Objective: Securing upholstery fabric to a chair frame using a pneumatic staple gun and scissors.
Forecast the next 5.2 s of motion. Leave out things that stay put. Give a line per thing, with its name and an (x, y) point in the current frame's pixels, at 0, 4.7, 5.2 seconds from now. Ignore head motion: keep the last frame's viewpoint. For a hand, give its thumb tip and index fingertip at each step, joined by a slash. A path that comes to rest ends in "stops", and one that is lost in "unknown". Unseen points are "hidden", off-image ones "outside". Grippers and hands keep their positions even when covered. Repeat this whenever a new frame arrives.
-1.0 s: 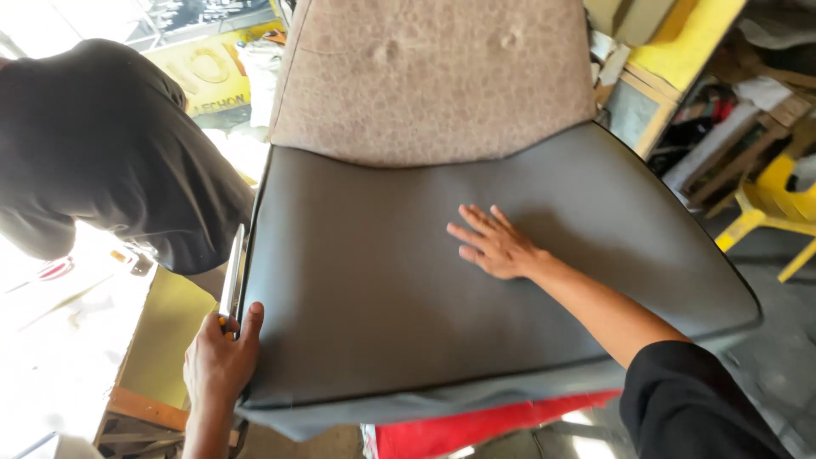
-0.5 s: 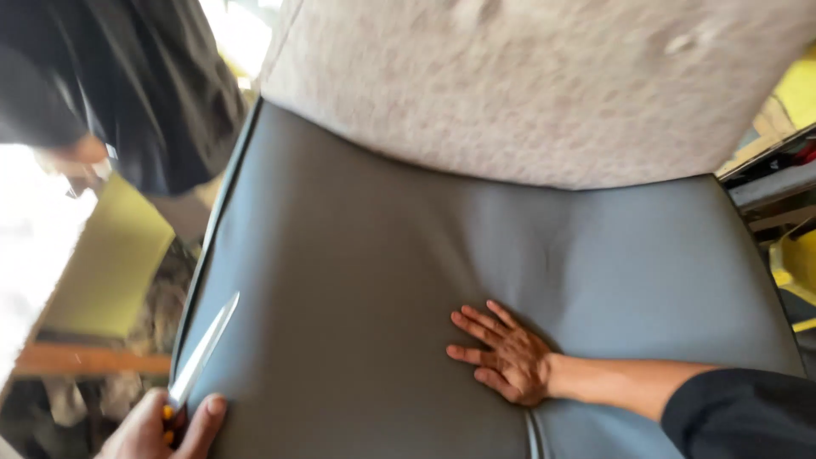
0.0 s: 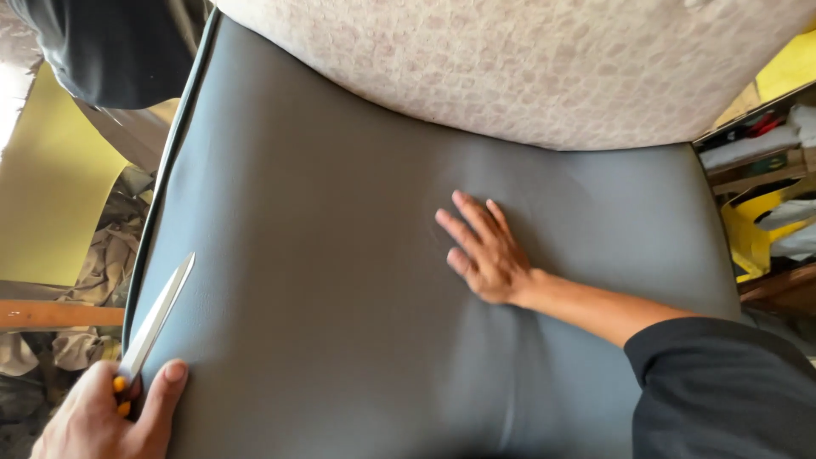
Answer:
gray vinyl seat cover with black piping: (408, 280) outside outside
right hand: (456, 251)/(441, 215) outside/(344, 444) outside/(331, 443)

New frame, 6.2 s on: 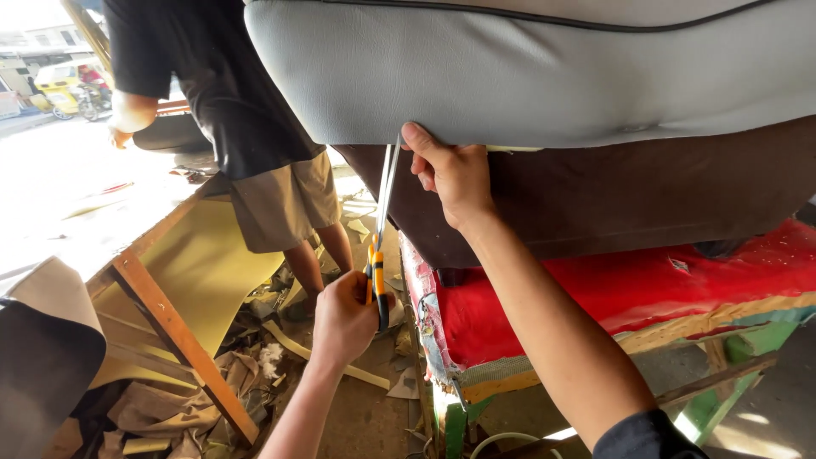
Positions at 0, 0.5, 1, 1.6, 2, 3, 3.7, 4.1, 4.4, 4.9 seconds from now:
orange-and-black scissors: (379, 242) (392, 213) (393, 209) (394, 218) (409, 226) (418, 219) (443, 217) (444, 216) (443, 215) (456, 227)
gray vinyl seat cover with black piping: (516, 77) (511, 79) (510, 81) (506, 81) (513, 79) (522, 76) (537, 73) (528, 76) (525, 76) (538, 73)
left hand: (396, 300)/(380, 301) (409, 271)/(394, 276) (414, 273)/(400, 276) (409, 282)/(398, 287) (417, 292)/(408, 297) (432, 281)/(425, 292) (452, 282)/(447, 288) (461, 281)/(451, 288) (459, 282)/(452, 286) (459, 297)/(455, 300)
right hand: (406, 126)/(402, 143) (404, 129)/(405, 158) (405, 128)/(407, 164) (423, 123)/(417, 161) (431, 132)/(427, 160) (433, 131)/(428, 169) (464, 130)/(459, 163) (461, 132)/(459, 162) (460, 133)/(458, 164) (495, 128)/(500, 163)

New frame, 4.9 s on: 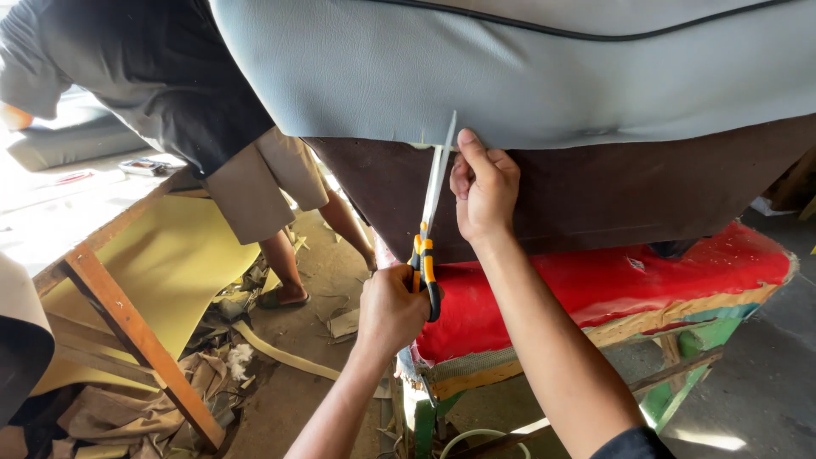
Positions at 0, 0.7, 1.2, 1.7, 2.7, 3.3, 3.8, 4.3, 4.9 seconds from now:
orange-and-black scissors: (426, 227) (436, 216) (437, 217) (438, 218) (460, 218) (459, 218) (459, 218) (363, 251) (348, 258)
left hand: (428, 295)/(423, 298) (450, 281)/(439, 287) (447, 282)/(441, 288) (445, 285)/(443, 287) (463, 287)/(462, 290) (462, 289)/(464, 287) (465, 290)/(464, 289) (387, 315)/(375, 322) (362, 325)/(353, 332)
right hand: (463, 131)/(468, 165) (458, 137)/(459, 160) (457, 141)/(459, 161) (457, 141)/(460, 161) (482, 140)/(483, 167) (481, 142)/(482, 167) (479, 143)/(482, 168) (381, 140)/(371, 140) (349, 128)/(363, 165)

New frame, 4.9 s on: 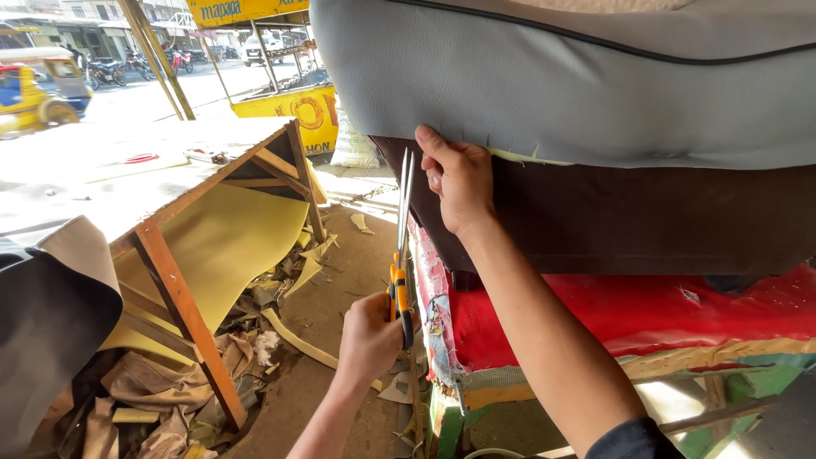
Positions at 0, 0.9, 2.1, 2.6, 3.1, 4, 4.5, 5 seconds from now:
orange-and-black scissors: (399, 255) (400, 207) outside hidden hidden hidden hidden hidden
gray vinyl seat cover with black piping: (561, 89) (551, 92) hidden (542, 94) (516, 100) (504, 110) (547, 109) (551, 93)
left hand: (406, 322)/(399, 327) (414, 262)/(406, 268) outside unknown

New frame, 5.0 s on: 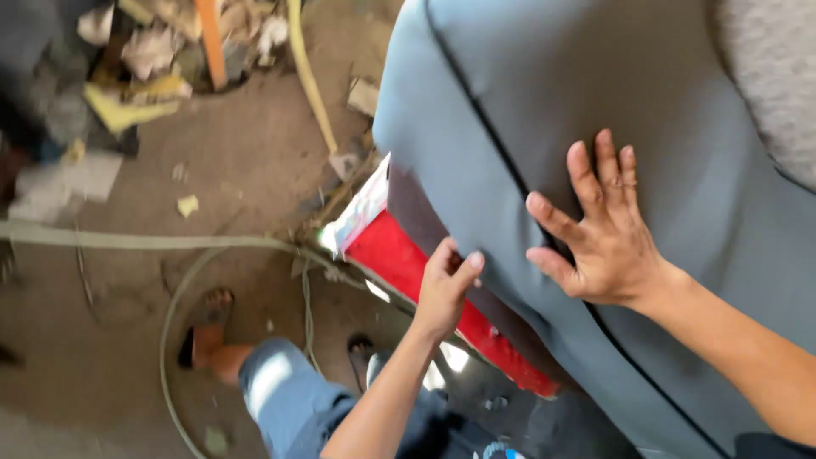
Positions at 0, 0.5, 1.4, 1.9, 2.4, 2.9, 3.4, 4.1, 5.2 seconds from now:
gray vinyl seat cover with black piping: (587, 191) (605, 202) (601, 143) (600, 153) (593, 155) (597, 147) (604, 167) (563, 145) (565, 199)
left hand: (481, 255)/(477, 252) (485, 246)/(485, 262) (462, 229)/(468, 235) (466, 224)/(465, 201) (453, 227)/(448, 250) (455, 207)/(453, 220) (461, 200)/(456, 216) (425, 204)/(423, 222) (439, 215)/(441, 228)
right hand: (530, 253)/(535, 200) (522, 258)/(524, 182) (498, 249)/(486, 182) (494, 231)/(446, 176) (483, 247)/(434, 184) (498, 197)/(509, 123) (479, 205)/(543, 77) (474, 205)/(556, 109) (448, 208)/(535, 114)

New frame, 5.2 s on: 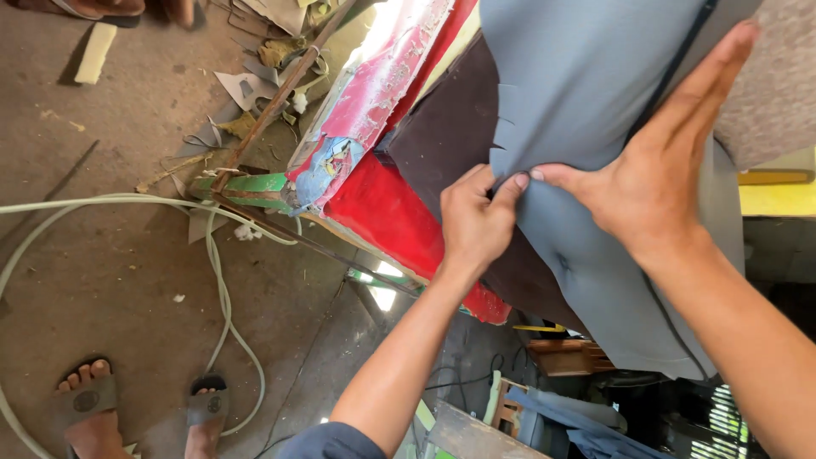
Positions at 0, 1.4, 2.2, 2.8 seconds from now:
gray vinyl seat cover with black piping: (606, 153) (688, 207) (576, 145) (583, 140)
left hand: (520, 176)/(517, 192) (523, 171)/(504, 201) (522, 203)/(513, 175) (556, 242)/(546, 195)
right hand: (523, 166)/(725, 54) (523, 169)/(700, 70) (537, 153)/(658, 99) (538, 149)/(678, 84)

